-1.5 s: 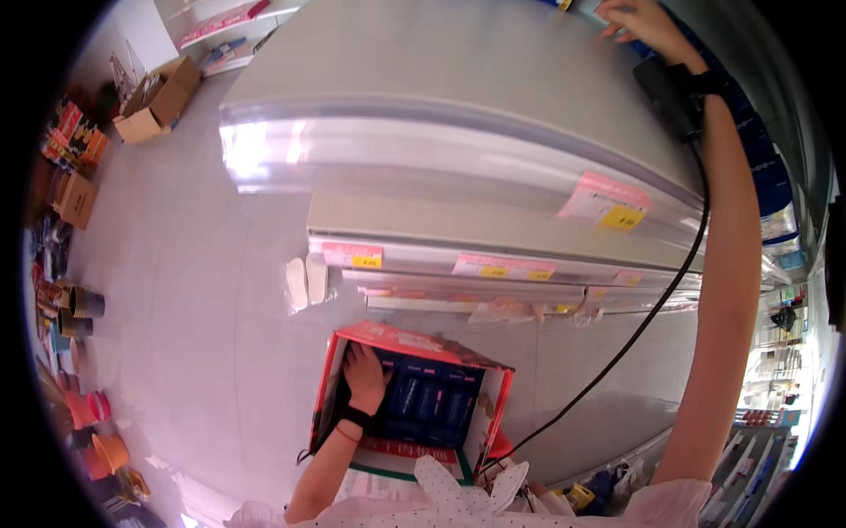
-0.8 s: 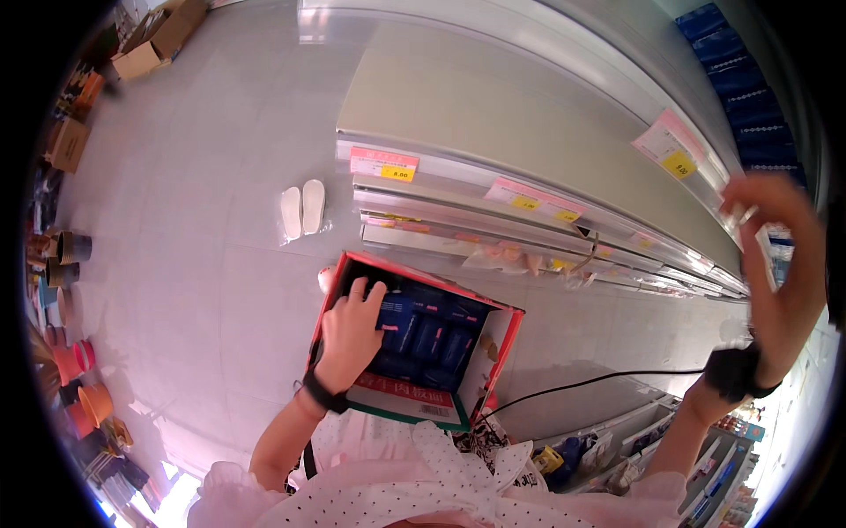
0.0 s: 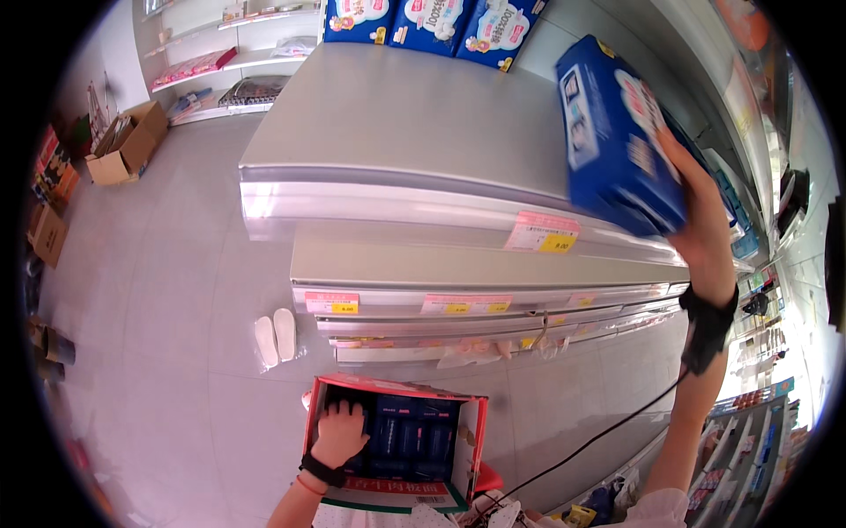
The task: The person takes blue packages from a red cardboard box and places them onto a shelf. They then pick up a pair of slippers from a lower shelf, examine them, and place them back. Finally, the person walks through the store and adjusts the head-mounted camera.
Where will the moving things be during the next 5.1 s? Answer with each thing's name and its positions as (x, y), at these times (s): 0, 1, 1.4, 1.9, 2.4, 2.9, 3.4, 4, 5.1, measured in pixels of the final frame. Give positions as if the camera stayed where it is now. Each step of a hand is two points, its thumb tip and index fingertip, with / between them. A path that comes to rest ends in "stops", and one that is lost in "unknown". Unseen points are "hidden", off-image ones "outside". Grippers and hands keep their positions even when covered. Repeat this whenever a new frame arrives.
blue cotton pad package: (619, 139) (549, 42) stops
blue cotton pad package: hidden (357, 427) (355, 437) (397, 427) (395, 365) (528, 290) (600, 78) (588, 66) hidden
left hand: (365, 438)/(355, 416) (364, 442)/(350, 415) (357, 455)/(354, 422) (354, 480)/(365, 416) (334, 471)/(274, 349) (504, 456)/(370, 316) (400, 445)/(405, 427) (382, 445)/(386, 401) (374, 437)/(374, 401)
right hand: (669, 135)/(634, 133) (560, 77)/(562, 67) (589, 70)/(578, 71) (605, 79)/(593, 80) (603, 96)/(597, 102) (658, 322)/(567, 182) (650, 89)/(640, 81) (594, 90)/(605, 89) (467, 468)/(455, 437)

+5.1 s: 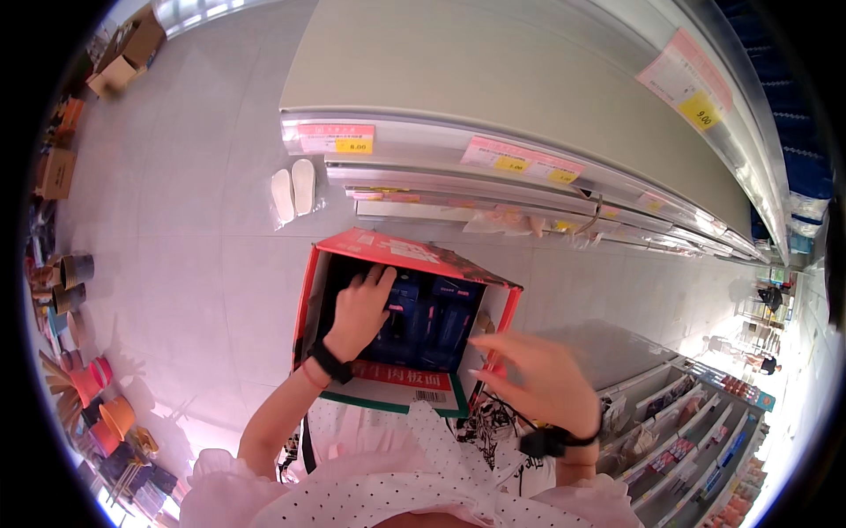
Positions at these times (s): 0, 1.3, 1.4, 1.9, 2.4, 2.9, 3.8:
blue cotton pad package: hidden hidden hidden (364, 319) (360, 270) hidden hidden
left hand: (385, 314)/(391, 271) (411, 326)/(408, 279) (411, 327)/(406, 282) (352, 326)/(334, 266) (184, 354)/(265, 167) (406, 320)/(409, 301) (399, 350)/(404, 325)

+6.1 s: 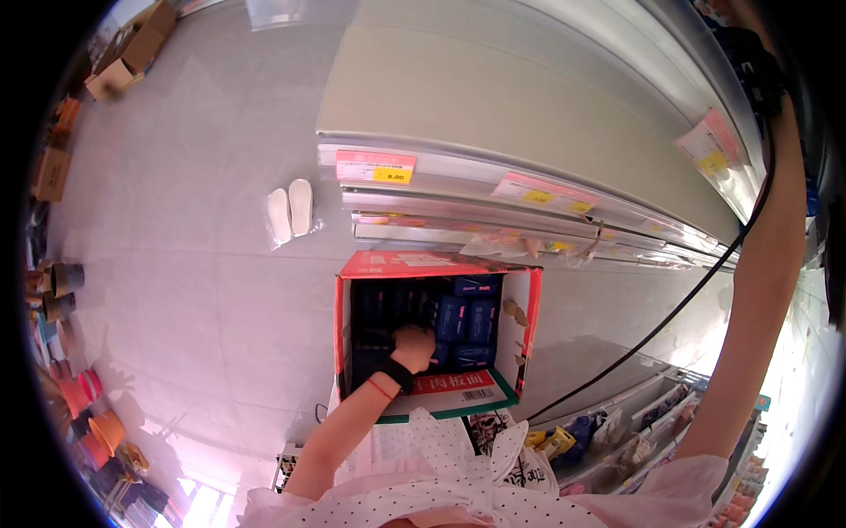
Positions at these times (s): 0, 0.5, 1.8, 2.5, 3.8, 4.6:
blue cotton pad package: hidden hidden (441, 399) (601, 434) hidden outside
left hand: (417, 359)/(420, 335) (424, 361)/(419, 339) (433, 422)/(413, 369) (389, 409)/(389, 384) (390, 362)/(373, 338) (415, 384)/(422, 336)

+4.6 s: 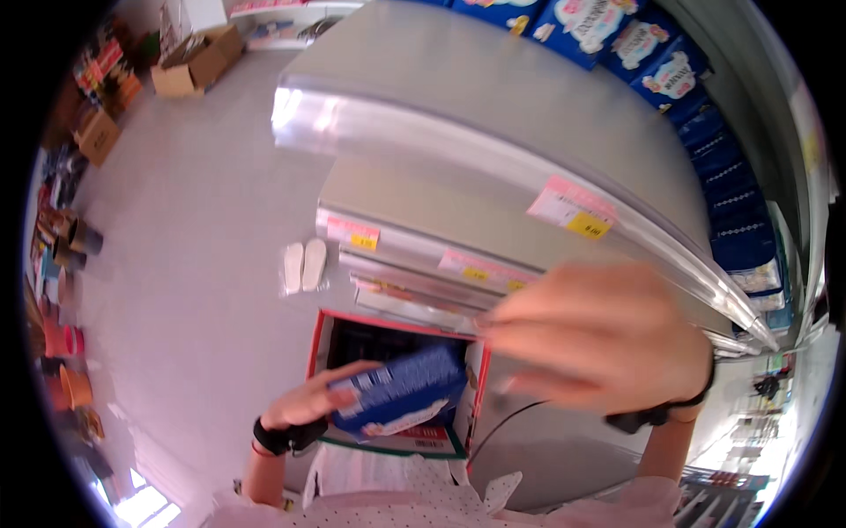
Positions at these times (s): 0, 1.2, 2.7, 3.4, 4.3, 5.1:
blue cotton pad package: (399, 392) (656, 67) (633, 39) stops
blue cotton pad package: hidden hidden (509, 405) (701, 108) stops
blue cotton pad package: hidden hidden hidden hidden (426, 372) outside
left hand: (362, 390)/(383, 366) (413, 397)/(419, 348) (439, 433)/(422, 326) (419, 388)/(437, 347) (416, 384)/(415, 358) (414, 379)/(407, 370)
right hand: (540, 366)/(516, 312) (667, 77)/(670, 69) (547, 433)/(530, 358) (707, 123)/(711, 123) (612, 383)/(620, 354) outside

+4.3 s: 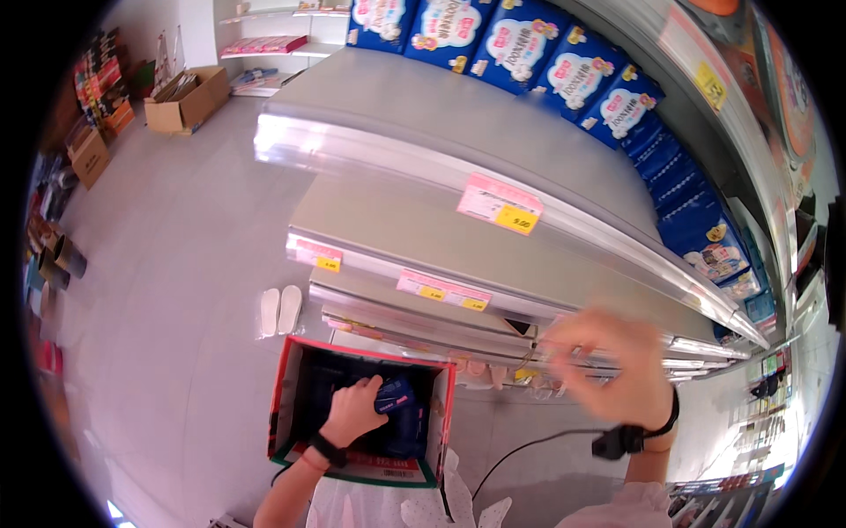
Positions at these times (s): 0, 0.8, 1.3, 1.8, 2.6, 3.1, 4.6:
blue cotton pad package: (393, 397) (396, 6) (380, 7) (381, 16) hidden hidden (370, 18)
blue cotton pad package: hidden hidden hidden hidden (347, 385) (385, 397) (517, 51)
left hand: (385, 412)/(383, 386) (382, 405)/(375, 397) (343, 429)/(338, 413) (348, 417)/(345, 415) (367, 406)/(368, 384) (406, 420)/(430, 395) (402, 434)/(402, 429)
right hand: (566, 364)/(569, 333) outside/(444, 17) (407, 23)/(425, 31) (403, 40)/(440, 31) (505, 381)/(498, 360) (467, 422)/(462, 409) (561, 13)/(523, 59)

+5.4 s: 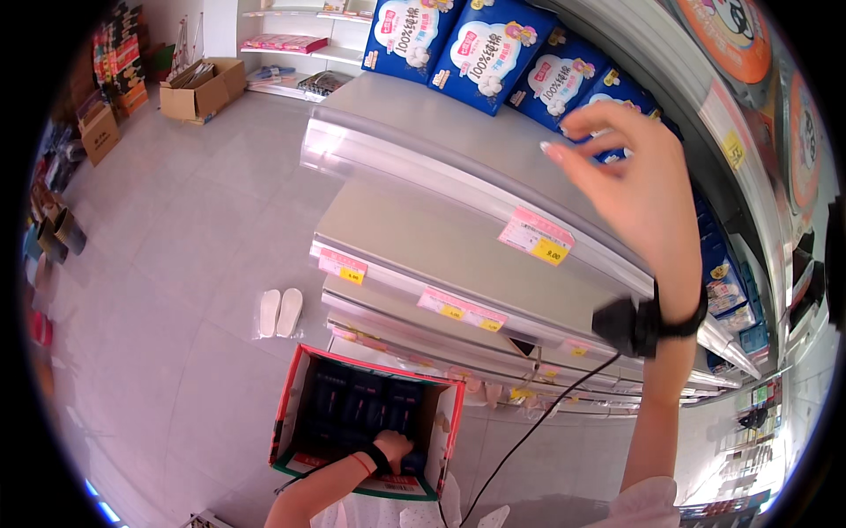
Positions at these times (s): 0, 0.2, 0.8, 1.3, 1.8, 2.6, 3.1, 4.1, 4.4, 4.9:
blue cotton pad package: (411, 461) (416, 449) (426, 427) (591, 114) (560, 92) hidden hidden (554, 92) stops
blue cotton pad package: hidden hidden hidden hidden hidden hidden hidden (655, 248) (627, 151) (609, 139)
left hand: (393, 470)/(407, 446) (398, 457)/(410, 433) (398, 450)/(389, 392) (357, 423)/(353, 404) (337, 403)/(334, 393) (382, 444)/(389, 435) (387, 446)/(390, 440) (363, 429)/(363, 419) (346, 442)/(353, 427) (342, 436)/(341, 436)
right hand: (554, 153)/(577, 136) (562, 314)/(578, 292) (468, 461)/(472, 385) (591, 129)/(585, 126) (562, 111)/(582, 114) (450, 427)/(453, 417) (439, 421)/(448, 427) (695, 292)/(681, 268) (652, 159)/(641, 165) (642, 216)/(648, 207)

